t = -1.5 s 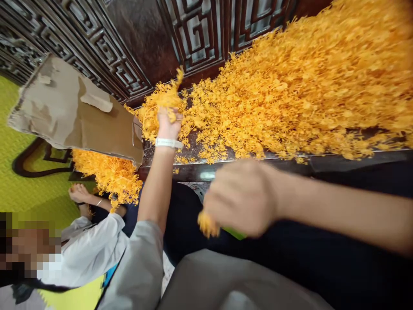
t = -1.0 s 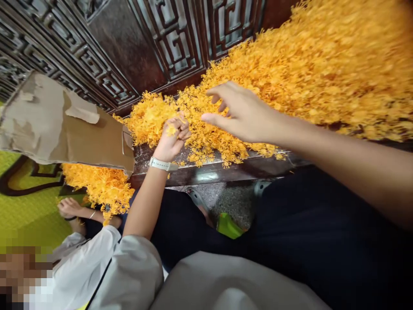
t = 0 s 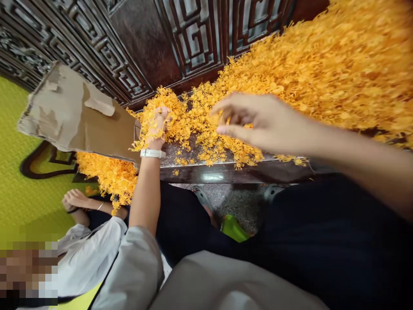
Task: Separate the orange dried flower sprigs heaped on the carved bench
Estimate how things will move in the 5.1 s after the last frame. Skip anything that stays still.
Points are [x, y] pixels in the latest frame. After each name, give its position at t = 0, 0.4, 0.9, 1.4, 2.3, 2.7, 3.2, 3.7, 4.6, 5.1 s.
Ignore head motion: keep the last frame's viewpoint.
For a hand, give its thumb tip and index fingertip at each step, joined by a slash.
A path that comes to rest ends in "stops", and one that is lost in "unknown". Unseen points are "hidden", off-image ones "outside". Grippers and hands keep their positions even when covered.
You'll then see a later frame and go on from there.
orange dried flower sprig: [157, 129] [209, 138] [204, 123] [223, 114] [225, 109] [209, 130] [228, 118] [214, 140] [213, 126] [225, 127]
left hand: [170, 104]/[167, 114] [220, 132]/[219, 126] [203, 112]/[206, 112] [228, 118]/[218, 129] [230, 112]/[217, 133] [212, 120]/[210, 134] [233, 127]/[219, 146] [217, 125]/[205, 148] [221, 125]/[214, 129] [229, 130]/[224, 140]
right hand: [217, 134]/[210, 126] [215, 120]/[220, 125] [210, 124]/[214, 127] [230, 102]/[229, 95] [269, 38]/[274, 31] [330, 18]/outside [216, 86]/[224, 97] [289, 27]/[295, 42] [210, 107]/[241, 113] [214, 110]/[238, 110]

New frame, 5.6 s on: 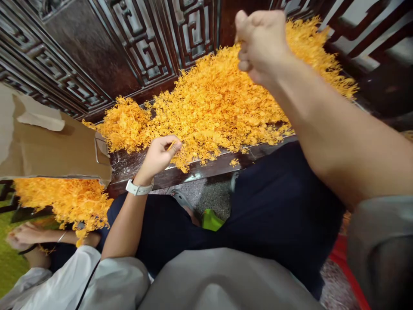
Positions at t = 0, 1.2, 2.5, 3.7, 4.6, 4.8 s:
orange dried flower sprig: hidden hidden hidden [119, 117] [123, 117] [139, 109]
left hand: [185, 141]/[179, 152] [174, 131]/[172, 141] unknown
right hand: [231, 24]/[239, 47] [181, 103]/[188, 98] [178, 57]/[193, 92] [167, 116]/[187, 131] [197, 85]/[203, 88] [213, 76]/[214, 68]

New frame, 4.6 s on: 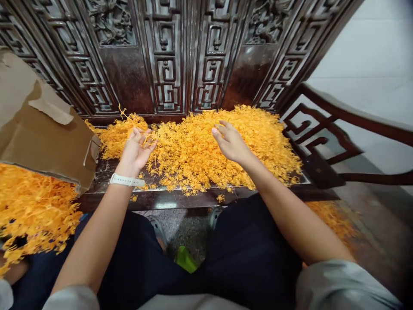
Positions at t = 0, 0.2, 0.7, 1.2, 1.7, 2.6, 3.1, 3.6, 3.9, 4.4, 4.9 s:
orange dried flower sprig: [139, 132] [159, 131] [186, 145] [162, 145] [177, 144] [143, 132] [159, 134] [130, 132] [149, 130] [171, 143] [135, 135]
left hand: [139, 126]/[140, 133] [163, 127]/[162, 134] [190, 134]/[185, 139] [171, 138]/[164, 137] [184, 138]/[177, 138] [159, 136]/[151, 133] [177, 139]/[167, 138] [148, 131]/[138, 132] [166, 138]/[153, 135] [183, 150]/[172, 145] [152, 140]/[144, 137]
right hand: [210, 130]/[210, 132] [220, 128]/[221, 123] [195, 142]/[190, 143] [185, 193]/[186, 201] [204, 139]/[204, 142] [198, 192]/[200, 194] [202, 133]/[201, 140] [166, 227]/[160, 211] [205, 140]/[203, 136] [191, 158]/[209, 164] [231, 128]/[235, 151]

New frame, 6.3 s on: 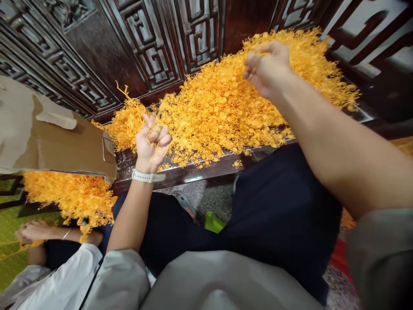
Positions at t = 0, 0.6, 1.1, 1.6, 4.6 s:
orange dried flower sprig: [147, 121] [161, 121] [158, 133] [158, 145] hidden
left hand: [148, 110]/[151, 129] [148, 107]/[163, 123] [141, 111]/[158, 143] [144, 115]/[161, 152] [150, 136]/[146, 126]
right hand: [201, 74]/[212, 86] [168, 116]/[179, 120] [180, 102]/[190, 106] [209, 78]/[211, 85] unknown

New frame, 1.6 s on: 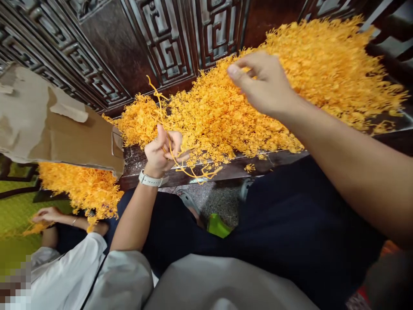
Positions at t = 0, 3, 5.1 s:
left hand: [157, 112]/[172, 152] [159, 133]/[156, 123] [156, 126]/[142, 129]

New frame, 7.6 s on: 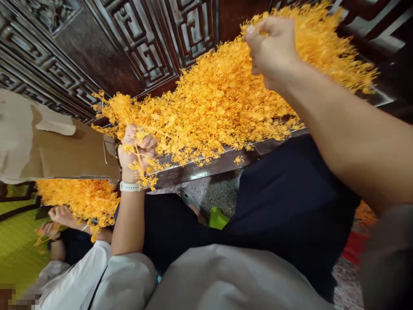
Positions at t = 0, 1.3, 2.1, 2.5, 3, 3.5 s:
orange dried flower sprig: [141, 157] [130, 158] [156, 150] [137, 153] [161, 147] [139, 145]
left hand: [135, 127]/[130, 140] [133, 133]/[128, 141] [140, 127]/[142, 138] [122, 134]/[123, 142] [140, 126]/[142, 135] [128, 129]/[129, 137]
right hand: [221, 29]/[219, 54] [203, 67]/[201, 97] [176, 123]/[182, 125] unknown

